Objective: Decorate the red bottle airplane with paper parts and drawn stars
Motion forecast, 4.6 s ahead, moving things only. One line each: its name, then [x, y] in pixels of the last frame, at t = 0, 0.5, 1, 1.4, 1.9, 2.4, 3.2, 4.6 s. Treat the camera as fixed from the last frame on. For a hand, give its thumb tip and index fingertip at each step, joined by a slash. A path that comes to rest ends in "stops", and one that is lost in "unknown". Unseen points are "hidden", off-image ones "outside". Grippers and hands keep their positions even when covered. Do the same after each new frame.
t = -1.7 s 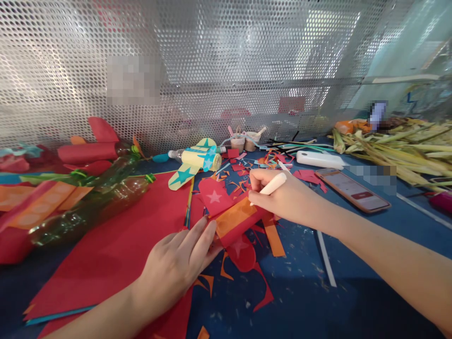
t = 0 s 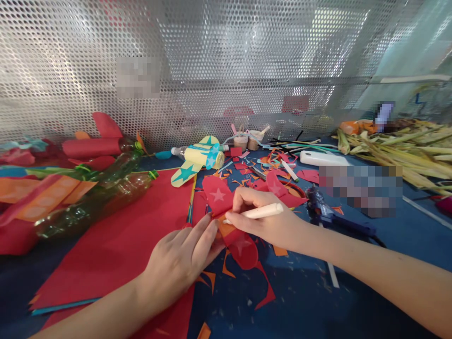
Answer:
white marker pen: [255, 214] [254, 217] [265, 209] [254, 216] [254, 213] [261, 208] [257, 211] [255, 216]
right hand: [227, 218]/[243, 218] [226, 225]/[241, 225] [234, 211]/[252, 216] [225, 222]/[241, 221] [227, 217]/[243, 219] [236, 210]/[252, 212] [229, 214]/[245, 216] [230, 220]/[243, 222]

